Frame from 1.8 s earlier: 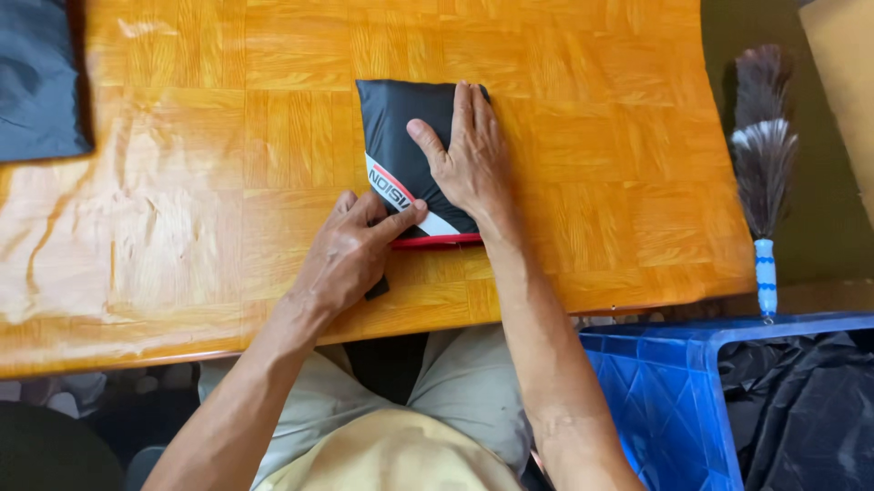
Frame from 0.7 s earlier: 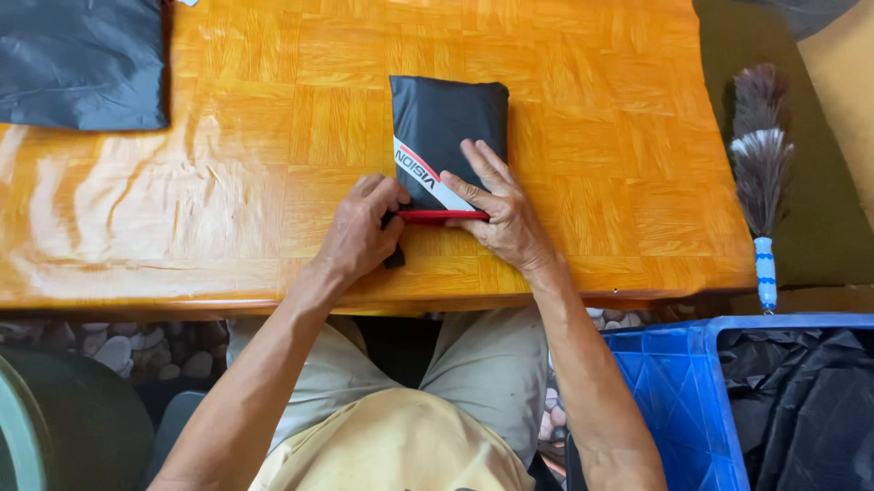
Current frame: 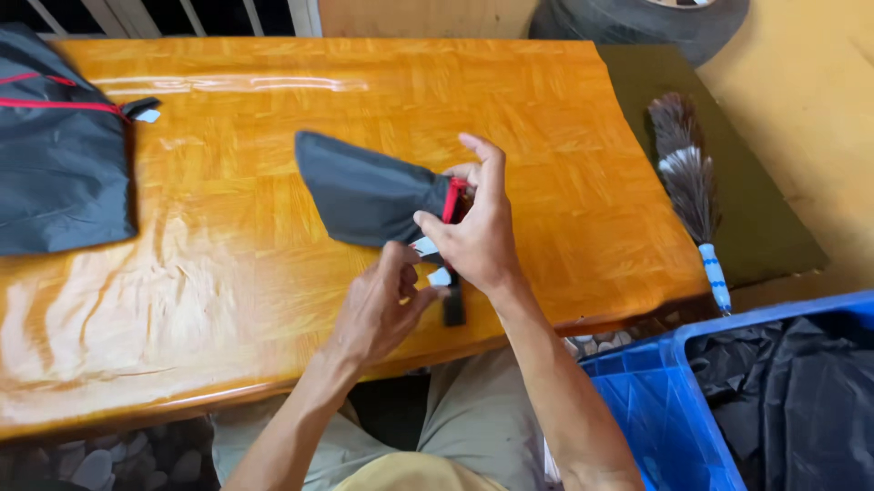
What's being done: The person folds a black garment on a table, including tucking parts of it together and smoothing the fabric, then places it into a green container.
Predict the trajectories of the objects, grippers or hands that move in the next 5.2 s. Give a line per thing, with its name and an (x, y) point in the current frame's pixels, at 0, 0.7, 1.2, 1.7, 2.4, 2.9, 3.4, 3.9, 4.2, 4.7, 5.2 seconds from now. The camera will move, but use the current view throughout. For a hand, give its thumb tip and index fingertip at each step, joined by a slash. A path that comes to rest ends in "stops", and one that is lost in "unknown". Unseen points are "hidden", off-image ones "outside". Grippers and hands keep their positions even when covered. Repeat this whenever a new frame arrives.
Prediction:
black pouch with red zipper: (380, 195) (312, 248) (289, 250) (286, 253) (289, 254) (283, 253) (275, 256) (266, 264) (263, 261) (272, 260) (271, 264)
left hand: (435, 284)/(408, 259) (317, 182)/(317, 160) (302, 187)/(300, 166) (290, 201)/(287, 184) (286, 198)/(278, 190) (276, 201)/(268, 192) (276, 206)/(278, 178) (261, 203)/(266, 178) (254, 202)/(260, 177) (262, 205)/(272, 190) (266, 201)/(273, 191)
right hand: (422, 218)/(464, 140) (314, 221)/(326, 167) (290, 211)/(276, 167) (265, 171)/(256, 177) (258, 164)/(276, 181) (261, 176)/(262, 189) (275, 220)/(275, 209) (263, 239)/(246, 204) (261, 249)/(232, 206) (246, 201)/(212, 183) (238, 189)/(260, 196)

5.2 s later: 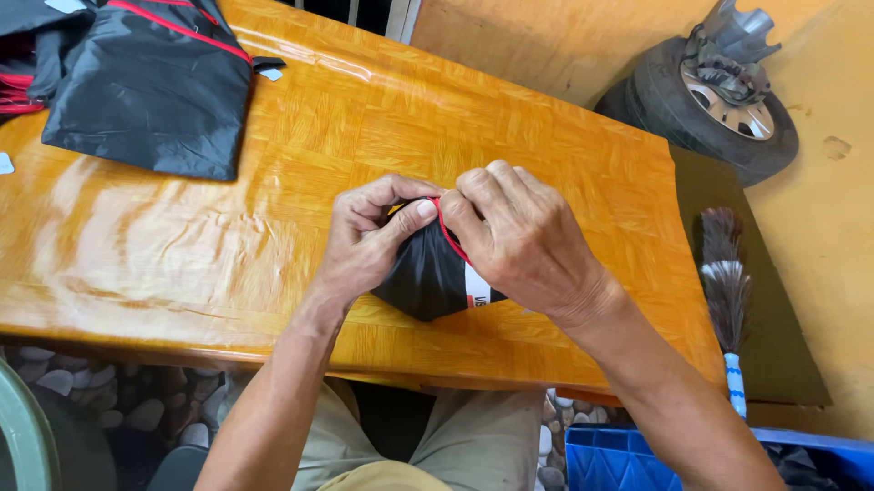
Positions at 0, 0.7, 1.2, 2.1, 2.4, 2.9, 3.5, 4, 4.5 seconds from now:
black pouch with red zipper: (430, 266) (430, 266) (442, 275) (435, 295) (434, 301) (438, 309) (451, 307) (475, 302) (476, 313)
left hand: (435, 207)/(440, 199) (407, 206)/(411, 200) (409, 209)/(415, 203) (445, 296)/(442, 250) (447, 286)/(443, 258) (446, 292)/(436, 271) (453, 299)/(436, 278) (483, 327)/(487, 283) (493, 317)/(490, 304)
right hand: (450, 197)/(460, 207) (469, 228)/(477, 242) (493, 238)/(486, 233) (455, 302)/(457, 274) (455, 301)/(462, 283) (467, 283)/(454, 279) (504, 283)/(492, 274) (499, 321)/(517, 295) (496, 319)/(505, 300)

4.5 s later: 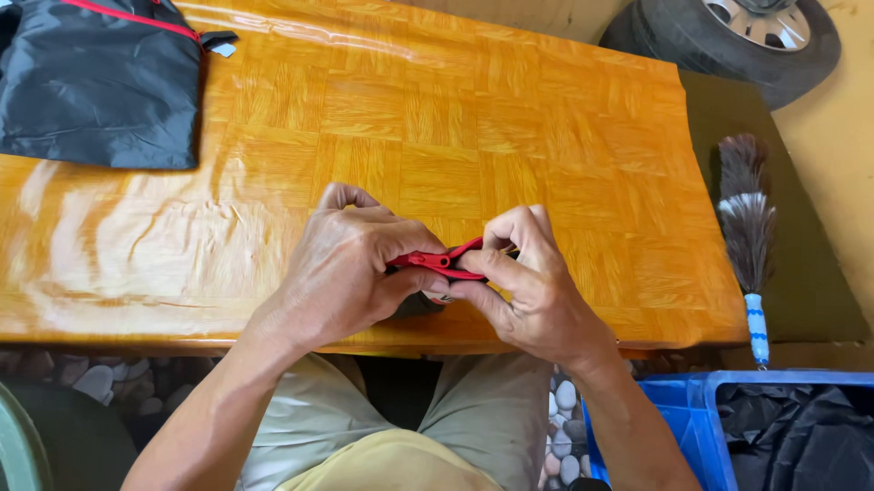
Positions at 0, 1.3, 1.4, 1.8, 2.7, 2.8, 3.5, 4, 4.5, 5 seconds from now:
black pouch with red zipper: (426, 280) (439, 294) (440, 296) (437, 293) (427, 309) (427, 312) (422, 312) (433, 301) (439, 283) (438, 286)
left hand: (447, 282)/(442, 269) (437, 296)/(449, 233) (436, 297)/(444, 227) (424, 289)/(441, 229) (416, 291)/(447, 227) (417, 290)/(447, 229) (432, 300)/(445, 237) (437, 283)/(444, 270) (414, 210)/(428, 163) (448, 244)/(452, 214)
right hand: (448, 284)/(457, 263) (467, 298)/(466, 285) (466, 297)/(466, 279) (462, 296)/(446, 276) (434, 291)/(414, 281) (427, 292)/(417, 284) (432, 294)/(447, 289) (519, 285)/(519, 285) (474, 207)/(476, 182) (451, 250)/(474, 217)

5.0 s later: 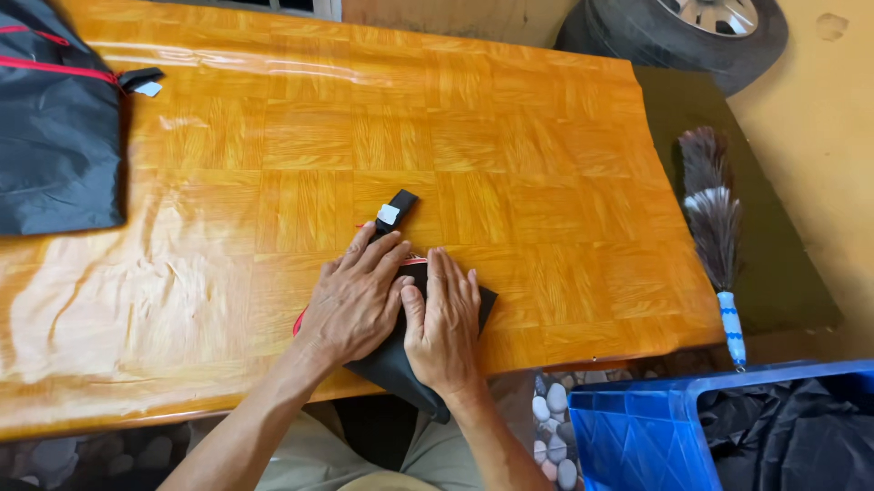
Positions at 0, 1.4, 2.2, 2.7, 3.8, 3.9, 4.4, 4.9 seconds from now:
black pouch with red zipper: (399, 327) (413, 288) (406, 285) (407, 227) (358, 243) (352, 238) (328, 246) (329, 254)
feather duster with blue handle: (714, 229) (563, 224) (474, 238) (396, 284) (496, 209) (454, 207) (459, 272) (457, 245)
left hand: (406, 282)/(409, 248) (420, 326)/(338, 282) (394, 296)/(338, 241) (395, 303)/(393, 259) (342, 280)/(307, 213) (337, 278)/(298, 207) (334, 278)/(259, 240) (319, 251)/(268, 225)
right hand: (408, 289)/(431, 250) (659, 333)/(594, 265) (544, 330)/(511, 294) (534, 342)/(498, 305) (564, 281)/(532, 246) (550, 302)/(520, 270) (538, 372)/(493, 335) (527, 336)/(508, 291)

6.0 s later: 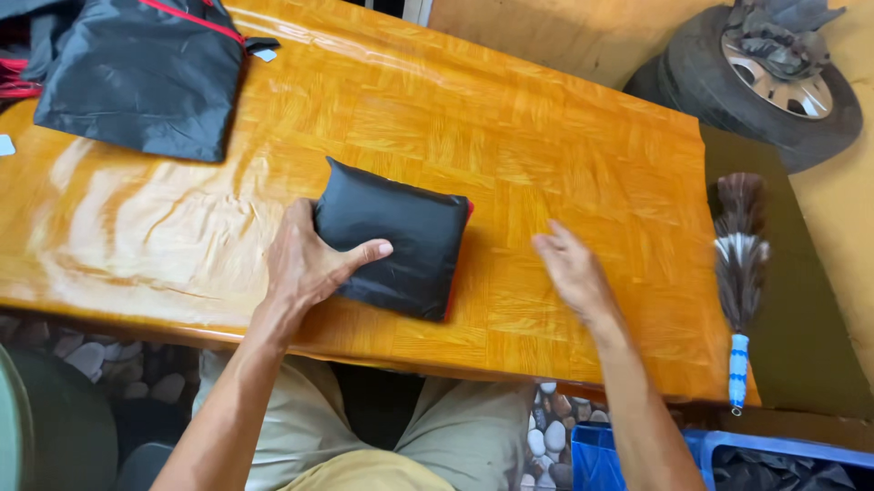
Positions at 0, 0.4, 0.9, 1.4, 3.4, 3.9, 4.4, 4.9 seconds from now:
black pouch with red zipper: (393, 241) (383, 231) (399, 229) (55, 178) hidden hidden hidden hidden
left hand: (385, 256)/(321, 221) (353, 238)/(331, 201) (394, 271)/(364, 248) outside unknown
right hand: (542, 244)/(556, 223) (400, 314)/(415, 214) (424, 231)/(452, 240) (136, 215)/(195, 189) (310, 238)/(320, 208) (704, 415)/(707, 420) outside outside

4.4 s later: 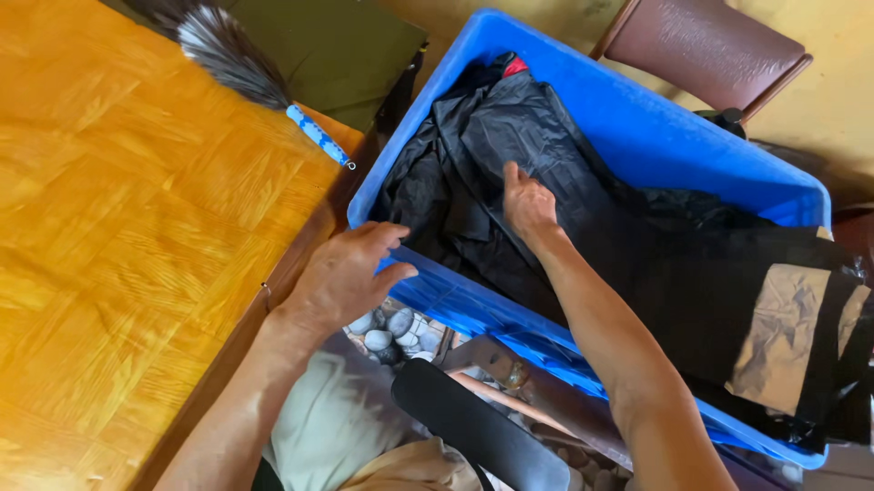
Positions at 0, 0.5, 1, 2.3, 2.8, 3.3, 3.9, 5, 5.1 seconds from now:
feather duster with blue handle: (243, 65) (243, 65) (243, 65) (243, 65) (243, 65) (220, 54) outside outside outside
black rain pants with reflective band: (642, 266) (656, 257) (642, 249) (31, 107) outside outside outside outside outside
left hand: (412, 269)/(407, 231) (435, 250)/(425, 218) (469, 177)/(459, 187) outside outside outside outside outside outside
right hand: (507, 198)/(512, 174) (505, 198)/(509, 190) (537, 158)/(541, 168) (444, 139)/(435, 120) (26, 218)/(8, 183) (299, 130)/(296, 101) outside outside outside

